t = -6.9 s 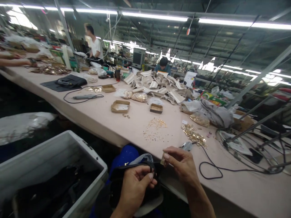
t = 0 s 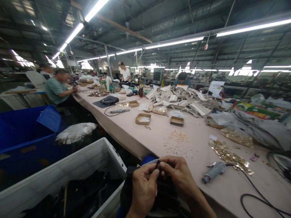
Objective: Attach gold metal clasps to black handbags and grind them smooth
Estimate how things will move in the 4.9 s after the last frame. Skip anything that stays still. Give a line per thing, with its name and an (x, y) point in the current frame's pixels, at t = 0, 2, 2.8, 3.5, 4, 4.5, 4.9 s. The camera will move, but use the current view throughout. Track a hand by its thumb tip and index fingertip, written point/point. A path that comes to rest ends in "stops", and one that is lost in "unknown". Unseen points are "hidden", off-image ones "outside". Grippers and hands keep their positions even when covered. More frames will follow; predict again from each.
black handbag: (157, 194) (154, 181) (146, 176) (145, 177) (144, 178) (151, 187) (150, 191)
gold metal clasp: (158, 165) hidden (151, 161) (149, 161) (148, 161) (151, 162) (151, 163)
small gold clasp plate: (150, 128) (150, 128) (150, 128) (149, 127) (150, 138) (151, 159) (152, 163)
right hand: (159, 163)/(157, 165) (154, 156)/(155, 161) (152, 139)/(153, 143) (148, 127)/(151, 128) (150, 137)/(150, 135) (150, 155)/(151, 157) (151, 156)/(152, 158)

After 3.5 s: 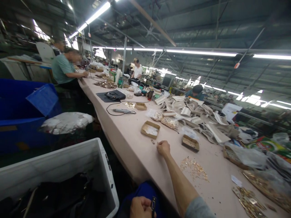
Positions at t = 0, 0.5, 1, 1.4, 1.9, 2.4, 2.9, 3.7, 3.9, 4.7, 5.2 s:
gold metal clasp: (157, 206) (155, 206) (161, 213) outside outside outside outside outside outside outside outside
small gold clasp plate: (158, 144) (164, 167) (163, 212) (163, 217) (165, 217) outside outside outside outside outside outside
right hand: (158, 143)/(159, 146) (164, 167)/(162, 161) (165, 205)/(162, 204) (167, 210)/(163, 207) (168, 209)/(165, 207) (168, 212)/(165, 210) (170, 215)/(167, 211) (170, 214)/(166, 215) (170, 212)/(165, 217) outside/(163, 215) outside/(163, 216)

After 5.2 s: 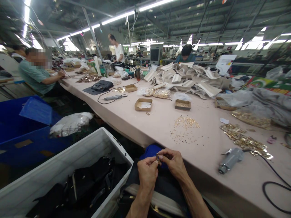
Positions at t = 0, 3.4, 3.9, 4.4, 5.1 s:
black handbag: (157, 193) (165, 172) stops
gray corded rotary tool: (231, 160) (221, 135) (220, 135) (221, 135) (226, 136)
right hand: (159, 156)/(158, 155) (221, 127)/(222, 129) (221, 127)/(222, 130) (223, 126)/(223, 130) (226, 127)/(227, 130)

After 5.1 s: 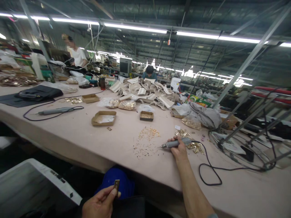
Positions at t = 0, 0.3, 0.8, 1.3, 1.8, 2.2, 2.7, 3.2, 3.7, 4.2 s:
black handbag: (125, 208) outside outside outside stops
gold metal clasp: (117, 186) (121, 186) (120, 193) stops
gray corded rotary tool: (177, 144) (176, 150) (154, 168) (152, 168) stops
left hand: (117, 188)/(115, 187) (120, 189)/(120, 189) (120, 195)/(123, 195) (120, 196)/(123, 195) (120, 195)/(123, 196) (119, 191)/(122, 200) (120, 190)/(122, 201) (120, 189)/(122, 201) (120, 189)/(122, 204) (121, 187)/(123, 201)
right hand: (177, 135)/(178, 138) (175, 141)/(176, 142) (150, 156)/(154, 156) (148, 155)/(151, 157) stops

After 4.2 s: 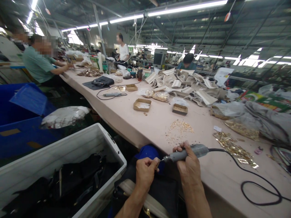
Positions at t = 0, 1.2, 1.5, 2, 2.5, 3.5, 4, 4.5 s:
black handbag: (151, 196) (152, 195) (151, 195) (151, 195) (151, 196) (152, 197) (153, 202) (150, 193)
gold metal clasp: (158, 161) (158, 162) (158, 162) (158, 163) (158, 163) (159, 163) (163, 172) (159, 162)
gray corded rotary tool: (186, 153) (189, 156) (189, 157) (188, 159) (187, 159) (181, 159) (171, 149) (223, 151)
left hand: (158, 157)/(158, 167) (157, 157)/(158, 166) (157, 156)/(158, 166) (157, 157)/(158, 166) (157, 157)/(158, 167) (156, 163)/(159, 167) (160, 169)/(162, 172) (160, 165)/(160, 159)
right hand: (184, 142)/(186, 145) (181, 144)/(186, 146) (181, 144)/(186, 146) (179, 146)/(184, 148) (176, 147)/(182, 148) (169, 148)/(171, 148) (155, 159)/(161, 150) (223, 142)/(222, 145)

